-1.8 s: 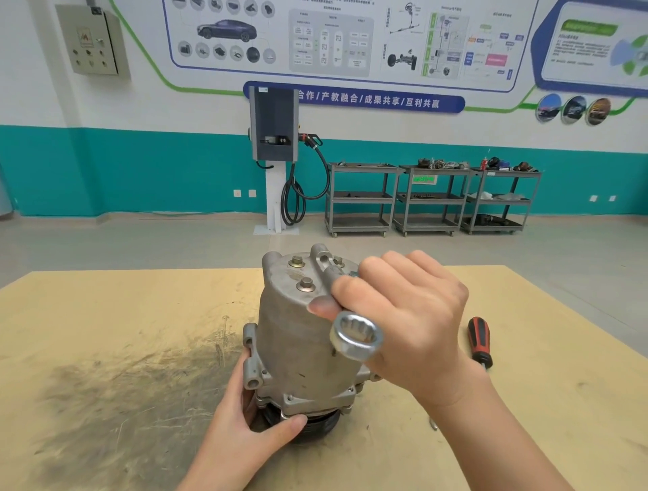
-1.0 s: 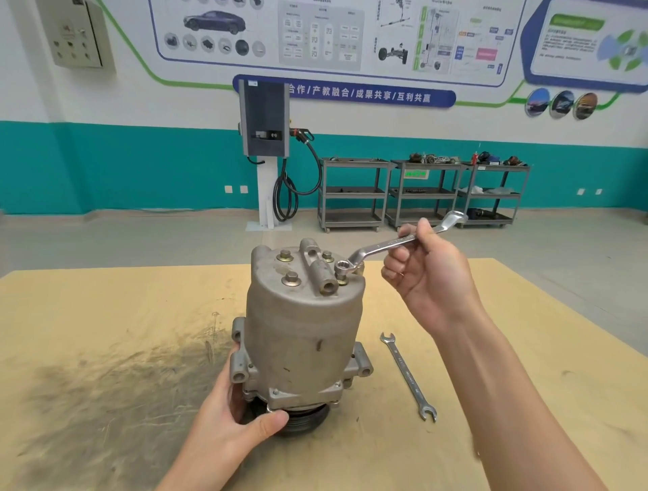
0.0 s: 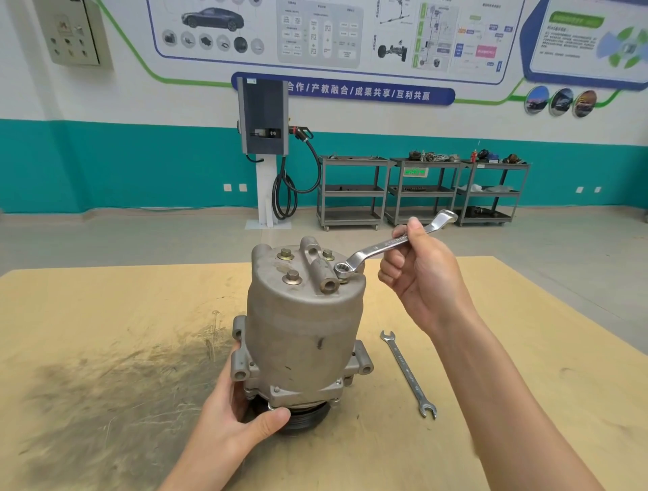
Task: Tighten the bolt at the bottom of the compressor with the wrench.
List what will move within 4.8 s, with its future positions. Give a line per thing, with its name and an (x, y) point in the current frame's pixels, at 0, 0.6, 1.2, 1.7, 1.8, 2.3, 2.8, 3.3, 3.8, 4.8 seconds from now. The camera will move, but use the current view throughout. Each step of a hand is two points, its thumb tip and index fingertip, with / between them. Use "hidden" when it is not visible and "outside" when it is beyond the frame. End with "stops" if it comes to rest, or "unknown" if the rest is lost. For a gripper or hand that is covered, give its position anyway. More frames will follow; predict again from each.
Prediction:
silver offset ring wrench: (395, 242) (394, 242) (385, 246) (377, 237) (365, 238) (345, 237) (430, 287) (381, 331) (422, 213) (342, 227)
left hand: (284, 416)/(263, 343) (289, 413)/(255, 339) (292, 422)/(257, 336) (291, 436)/(253, 335) (292, 437)/(254, 334) (289, 436)/(250, 332) (293, 416)/(253, 335) (288, 426)/(243, 338) (293, 428)/(249, 337) (294, 428)/(256, 330)
right hand: (409, 219)/(391, 238) (403, 227)/(396, 235) (397, 229)/(385, 241) (382, 220)/(373, 233) (367, 217)/(362, 232) (336, 215)/(338, 232) (440, 265)/(419, 282) (344, 287)/(355, 303) (438, 192)/(412, 209) (327, 203)/(331, 221)

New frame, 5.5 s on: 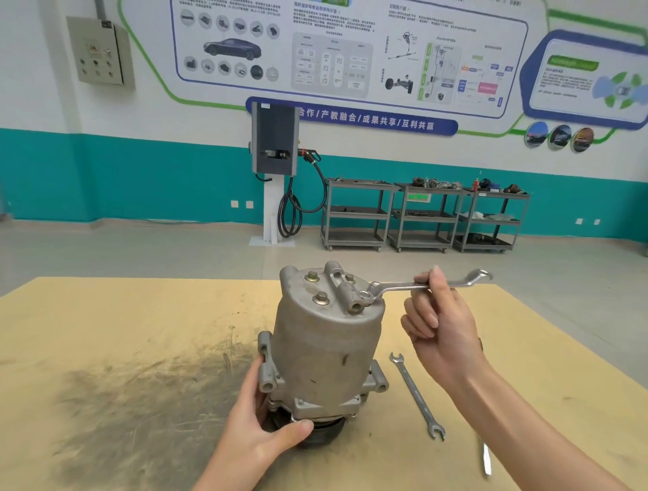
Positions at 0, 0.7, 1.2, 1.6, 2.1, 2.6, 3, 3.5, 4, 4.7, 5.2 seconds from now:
silver offset ring wrench: (421, 285) (373, 345) (457, 237) (382, 257) (373, 261) (440, 299) (414, 348) (448, 255) (387, 255) (386, 269) (436, 295)
right hand: (431, 269)/(414, 280) (355, 320)/(352, 324) (469, 222)/(451, 237) (386, 234)/(377, 250) (369, 234)/(368, 255) (454, 284)/(427, 296) (398, 327)/(387, 323) (463, 240)/(436, 243) (391, 235)/(386, 249) (389, 250)/(384, 263) (447, 288)/(424, 291)

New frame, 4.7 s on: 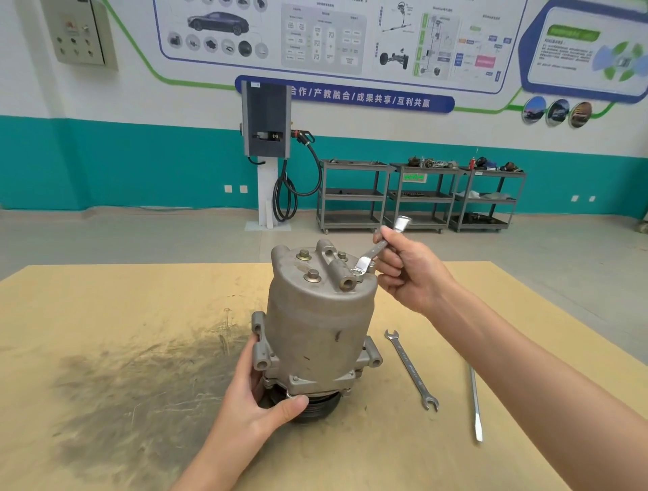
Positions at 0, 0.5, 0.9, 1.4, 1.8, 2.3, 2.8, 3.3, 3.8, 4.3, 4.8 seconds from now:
silver offset ring wrench: (379, 247) (429, 270) (426, 264) (431, 270) (430, 269) (426, 269) (417, 236) (379, 237) (377, 235) (373, 231) (356, 231)
left hand: (310, 404)/(270, 329) (313, 406)/(271, 328) (311, 403)/(268, 328) (309, 408)/(268, 329) (311, 417)/(266, 328) (308, 419)/(259, 328) (313, 411)/(266, 328) (311, 411)/(263, 330) (309, 418)/(263, 330) (312, 403)/(267, 328) (307, 406)/(265, 326)
right hand: (382, 228)/(377, 241) (440, 263)/(417, 266) (439, 249)/(422, 256) (446, 258)/(425, 266) (443, 259)/(422, 266) (436, 257)/(419, 265) (428, 228)/(418, 231) (386, 232)/(381, 234) (384, 225)/(376, 232) (382, 218)/(374, 229) (356, 214)/(353, 225)

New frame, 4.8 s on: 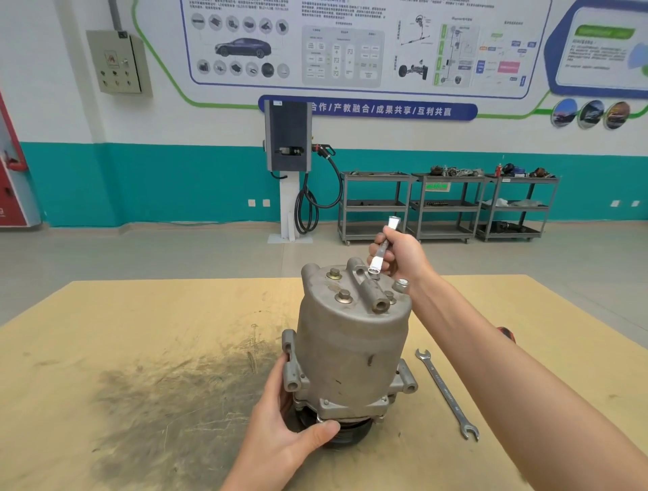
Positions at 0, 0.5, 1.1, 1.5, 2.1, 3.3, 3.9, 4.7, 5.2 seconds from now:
silver offset ring wrench: (384, 247) (410, 252) (412, 253) (423, 230) (426, 269) (419, 293) (429, 279) (441, 259) (409, 260)
left hand: (340, 433)/(293, 345) (342, 434)/(291, 350) (339, 432)/(292, 348) (339, 429)/(291, 348) (339, 438)/(289, 348) (334, 452)/(285, 354) (344, 429)/(291, 351) (342, 433)/(290, 351) (342, 439)/(290, 351)
right hand: (383, 230)/(381, 241) (420, 240)/(407, 251) (419, 242)/(411, 253) (428, 223)/(420, 227) (423, 260)/(414, 267) (411, 286)/(402, 293) (432, 273)/(410, 275) (445, 251)/(432, 252) (404, 252)/(390, 255)

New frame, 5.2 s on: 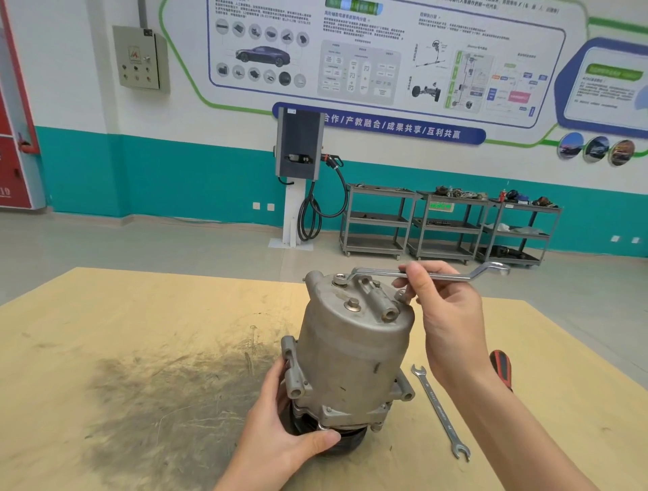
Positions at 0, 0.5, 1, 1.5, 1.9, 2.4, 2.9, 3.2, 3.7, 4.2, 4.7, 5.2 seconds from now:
silver offset ring wrench: (417, 275) (413, 292) (417, 278) (480, 283) (448, 290) (435, 283) (416, 278) (443, 291) (416, 271) (405, 275) (446, 293) (445, 292)
left hand: (338, 446)/(292, 354) (338, 452)/(289, 356) (334, 452)/(286, 354) (335, 451)/(288, 354) (332, 442)/(289, 354) (336, 435)/(284, 354) (334, 440)/(285, 351) (335, 439)/(291, 352) (324, 427)/(282, 354) (330, 425)/(287, 348) (333, 433)/(288, 352) (331, 449)/(296, 362)
right hand: (413, 267)/(399, 269) (409, 283)/(401, 290) (411, 267)/(400, 274) (495, 271)/(472, 275) (456, 275)/(444, 286) (440, 268)/(434, 280) (418, 258)/(416, 271) (457, 275)/(442, 289) (426, 252)/(419, 268) (407, 256)/(407, 269) (459, 277)/(444, 289) (467, 287)/(443, 285)

